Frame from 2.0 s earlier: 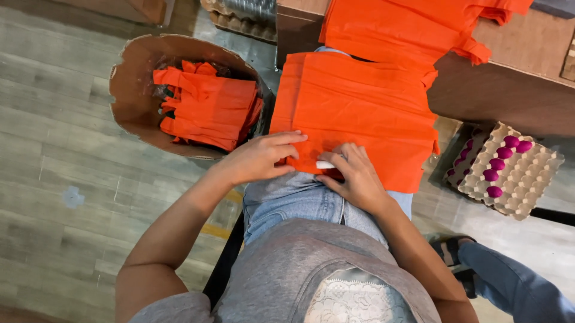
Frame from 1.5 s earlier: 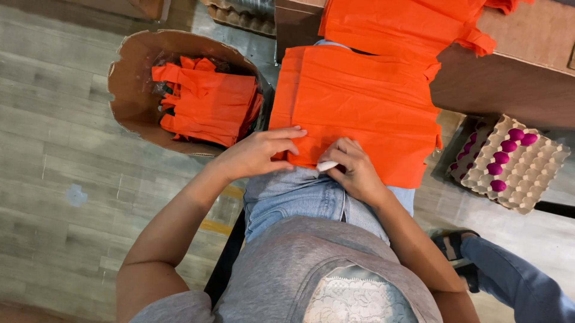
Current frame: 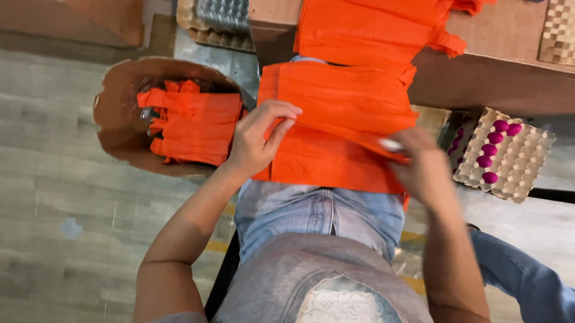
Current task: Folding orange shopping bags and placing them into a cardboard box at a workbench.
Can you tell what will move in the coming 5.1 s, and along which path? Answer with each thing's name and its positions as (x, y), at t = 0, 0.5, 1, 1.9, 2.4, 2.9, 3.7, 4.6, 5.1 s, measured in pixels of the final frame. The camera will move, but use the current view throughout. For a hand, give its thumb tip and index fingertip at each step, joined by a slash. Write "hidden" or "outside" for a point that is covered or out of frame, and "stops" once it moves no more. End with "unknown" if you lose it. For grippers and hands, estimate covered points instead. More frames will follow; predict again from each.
white wiping cloth: (391, 144) (544, 72) outside outside outside outside (363, 37) (384, 43) (315, 63)
orange shopping bag: (346, 106) (400, 48) (391, 1) (376, 16) (378, 0) (371, 14) (375, 15) (377, 21) (377, 21)
left hand: (294, 119)/(299, 117) (302, 3)/outside outside outside (315, 3)/(296, 31) (318, 41)/(312, 37) (313, 33)/(308, 36) (330, 99)/(319, 62) (316, 114)/(305, 73)
right hand: (389, 165)/(388, 142) (514, 82)/(523, 82) outside outside outside (366, 14)/(357, 4) (361, 47)/(363, 40) (388, 49)/(392, 39) (319, 92)/(309, 68)

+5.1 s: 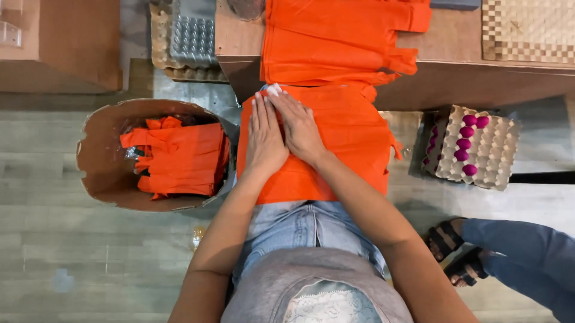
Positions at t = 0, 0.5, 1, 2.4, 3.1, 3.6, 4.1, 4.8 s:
white wiping cloth: (274, 91) (367, 103) (260, 101) (361, 123) (391, 158) (300, 168) (298, 168) (356, 160)
orange shopping bag: (325, 144) (325, 144) (325, 144) (325, 144) (325, 144) (316, 140) (317, 140) (317, 135)
left hand: (284, 136)/(268, 100) (293, 130)/(262, 97) (259, 122)/(248, 92) (272, 167)/(265, 144) (263, 177)/(259, 164) (265, 199)/(266, 187) (263, 190)/(265, 188) (262, 175)/(258, 174)
right hand: (282, 115)/(269, 96) (378, 128)/(366, 105) (266, 125)/(256, 104) (357, 154)/(353, 124) (395, 175)/(385, 155) (303, 197)/(298, 174) (297, 199)/(293, 174) (375, 184)/(354, 167)

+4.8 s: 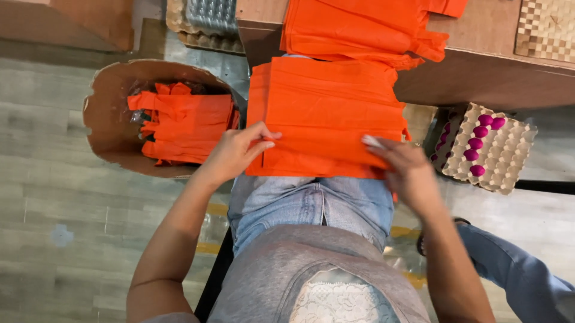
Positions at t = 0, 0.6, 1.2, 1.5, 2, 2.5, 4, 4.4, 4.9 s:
white wiping cloth: (372, 142) (499, 86) outside outside outside outside outside outside (368, 45)
orange shopping bag: (334, 112) (377, 56) (364, 7) (362, 12) (358, 20) stops
left hand: (277, 144)/(273, 142) (278, 15)/(279, 13) outside outside outside outside (338, 4)/outside stops
right hand: (389, 168)/(370, 148) (512, 96)/(517, 92) outside outside outside (431, 10)/outside (353, 9)/outside (391, 27)/(385, 14) (365, 48)/(365, 54)

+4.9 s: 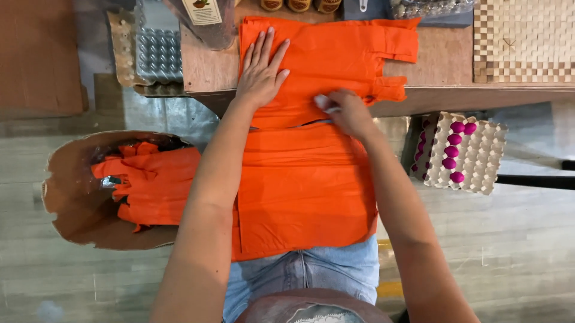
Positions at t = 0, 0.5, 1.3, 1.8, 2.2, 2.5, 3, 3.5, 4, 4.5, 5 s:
white wiping cloth: (325, 104) (381, 108) (272, 150) (356, 160) (314, 169) (222, 178) (356, 151) (229, 211) (354, 183) (299, 208) (395, 199)
orange shopping bag: (314, 70) (315, 73) (309, 83) stops
orange shopping bag: (305, 188) (305, 188) (305, 188) (301, 198) (298, 212) (299, 206) (298, 202) (295, 206) stops
left hand: (287, 71)/(287, 39) (280, 58)/(280, 27) (257, 181)/(235, 154) (259, 186)/(247, 161) (241, 201)/(214, 165) (228, 202)/(194, 169) (230, 204)/(206, 176) (242, 243)/(230, 211) (244, 246)/(234, 218) (245, 255)/(227, 214) (227, 254)/(217, 222)
right hand: (322, 108)/(324, 113) (387, 128)/(379, 112) (275, 178)/(261, 160) (363, 176)/(352, 152) (331, 202)/(307, 171) (233, 196)/(211, 183) (369, 176)/(359, 145) (256, 237)/(227, 222) (366, 219)/(344, 191) (310, 232)/(292, 216) (396, 223)/(389, 203)

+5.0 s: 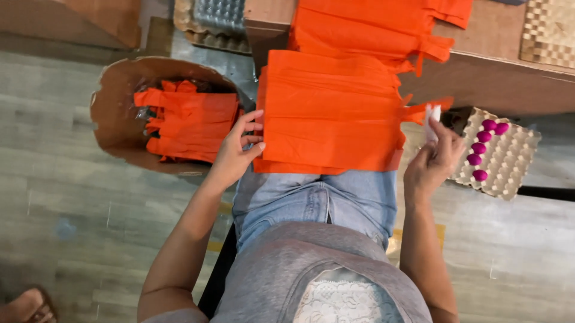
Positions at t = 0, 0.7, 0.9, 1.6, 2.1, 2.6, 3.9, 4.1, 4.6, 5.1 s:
white wiping cloth: (433, 118) (269, 131) (269, 131) (280, 127) (348, 126) (390, 113) outside outside outside outside
orange shopping bag: (332, 111) (328, 109) (329, 109) (331, 109) (334, 100) (352, 80) (363, 24) (358, 22) (365, 15) (368, 11)
left hand: (264, 145)/(261, 111) (264, 147)/(260, 115) (264, 147)/(260, 116) (282, 141)/(278, 121) (290, 123)/(283, 120) (315, 67)/(314, 64) outside outside outside outside
right hand: (427, 147)/(426, 120) (272, 159)/(273, 145) (273, 158)/(273, 145) (288, 142)/(287, 139) (351, 151)/(349, 136) (393, 136)/(394, 126) outside (396, 15)/outside (322, 3)/outside (391, 10)/(388, 2)

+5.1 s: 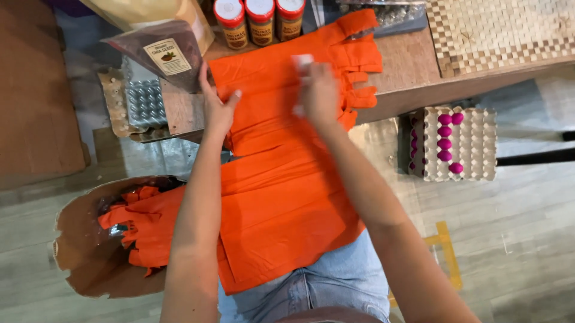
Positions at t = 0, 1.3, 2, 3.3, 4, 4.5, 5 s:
white wiping cloth: (303, 63) (313, 141) hidden (222, 209) (297, 191) (245, 233) (318, 202)
left hand: (238, 89)/(208, 66) (215, 185)/(193, 171) (225, 213)/(196, 193) (232, 252)/(204, 229) (241, 271)/(208, 249) (237, 277)/(211, 258) (237, 269)/(223, 255)
right hand: (304, 86)/(298, 81) (327, 153)/(319, 131) (260, 179)/(252, 170) (238, 233)/(217, 221) (313, 212)/(298, 199) (270, 238)/(252, 226) (341, 219)/(327, 212)

